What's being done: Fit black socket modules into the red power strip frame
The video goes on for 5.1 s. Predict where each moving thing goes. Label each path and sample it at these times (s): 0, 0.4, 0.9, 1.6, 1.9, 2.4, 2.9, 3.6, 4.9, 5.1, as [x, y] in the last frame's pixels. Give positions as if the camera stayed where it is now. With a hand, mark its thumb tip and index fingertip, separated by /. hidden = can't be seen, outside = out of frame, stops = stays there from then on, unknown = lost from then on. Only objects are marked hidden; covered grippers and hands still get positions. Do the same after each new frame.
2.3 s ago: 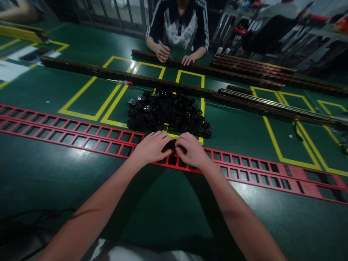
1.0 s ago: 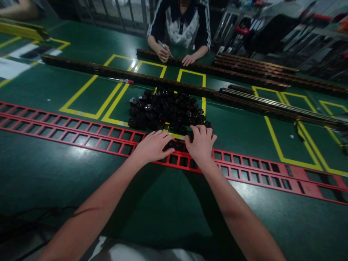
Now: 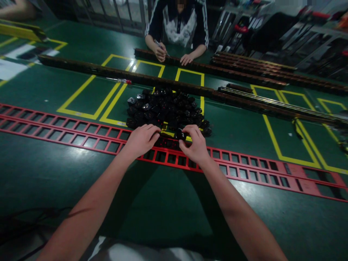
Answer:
black socket module: [181, 135] [181, 136] [178, 137] [179, 139] [180, 139] [171, 147] [164, 155] [160, 155] stops
left hand: [159, 134]/[161, 133] [158, 134]/[159, 134] [158, 134]/[159, 134] [158, 134]/[158, 134] [158, 134]/[158, 134] [155, 135]/[158, 135] [158, 134]/[158, 134] [156, 133]/[158, 126] stops
right hand: [182, 139]/[181, 133] [183, 138]/[176, 128] [177, 143]/[174, 130] [173, 142]/[176, 136] [174, 142]/[180, 140] [168, 147]/[168, 139] [157, 164]/[159, 147] [156, 162]/[156, 149] [157, 162]/[157, 153] [157, 162]/[157, 153]

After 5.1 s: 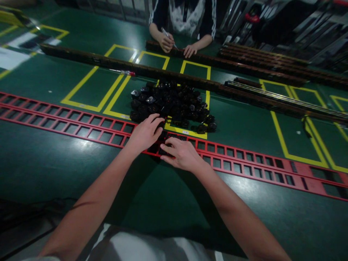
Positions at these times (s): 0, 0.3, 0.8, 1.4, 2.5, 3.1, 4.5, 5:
black socket module: [161, 125] [158, 124] [155, 123] [156, 122] [152, 117] [153, 149] [153, 149] hidden
left hand: [161, 128]/[164, 120] [158, 125]/[162, 119] [157, 124]/[156, 118] [160, 125]/[160, 117] [155, 119]/[154, 112] [152, 151]/[158, 142] [151, 150]/[156, 142] [169, 137]/[167, 135]
right hand: [161, 156]/[161, 147] [163, 152]/[162, 149] [163, 152]/[161, 148] [163, 152]/[161, 148] [163, 152]/[161, 148] [163, 153]/[162, 149] [163, 153]/[160, 147] [205, 128]/[202, 123]

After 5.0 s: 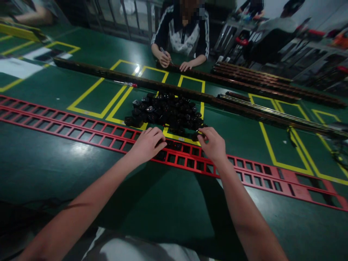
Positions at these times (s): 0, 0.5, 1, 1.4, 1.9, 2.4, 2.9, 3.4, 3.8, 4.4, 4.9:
black socket module: [201, 134] [198, 137] [201, 137] [201, 136] [198, 137] [196, 141] [188, 148] stops
left hand: [166, 143]/[164, 141] [178, 145]/[176, 142] [179, 151]/[183, 144] [178, 150]/[180, 143] stops
right hand: [198, 136]/[196, 131] [196, 139]/[195, 131] [199, 139]/[198, 134] [201, 138]/[197, 134] [201, 139]/[194, 132] [188, 146]/[197, 141] [183, 152]/[189, 148] [183, 152]/[190, 149] [183, 152]/[190, 150] [183, 152]/[190, 152] [183, 152]/[188, 150]

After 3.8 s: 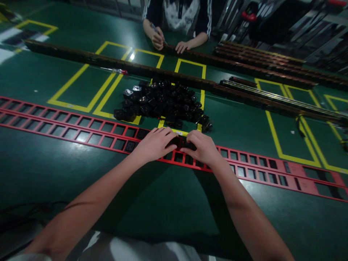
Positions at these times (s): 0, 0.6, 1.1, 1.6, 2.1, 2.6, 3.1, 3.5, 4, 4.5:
black socket module: hidden hidden hidden [207, 127] [203, 128] [200, 130] [196, 131] [201, 134] [176, 152] [178, 156]
right hand: [181, 147]/[188, 146] [181, 147]/[189, 147] [181, 147]/[186, 145] [181, 147]/[184, 144] [196, 132]/[195, 130] [198, 133]/[197, 129] [196, 134]/[190, 125] [193, 135]/[200, 135] [169, 163]/[178, 156] [169, 164]/[177, 158]

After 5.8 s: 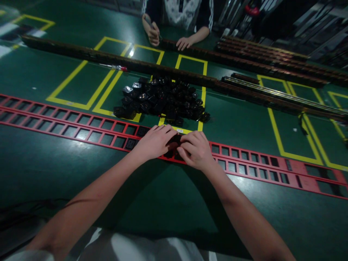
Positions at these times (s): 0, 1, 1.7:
black socket module: [188, 125] [188, 125] [186, 135]
right hand: [178, 147]/[179, 149] [180, 135]/[180, 127] [187, 139]/[182, 131]

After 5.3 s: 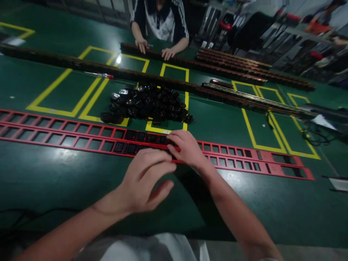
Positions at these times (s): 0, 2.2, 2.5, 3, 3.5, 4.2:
red power strip frame: [156, 138] [99, 126] [139, 134] stops
red power strip frame: [153, 152] [89, 139] [135, 147] stops

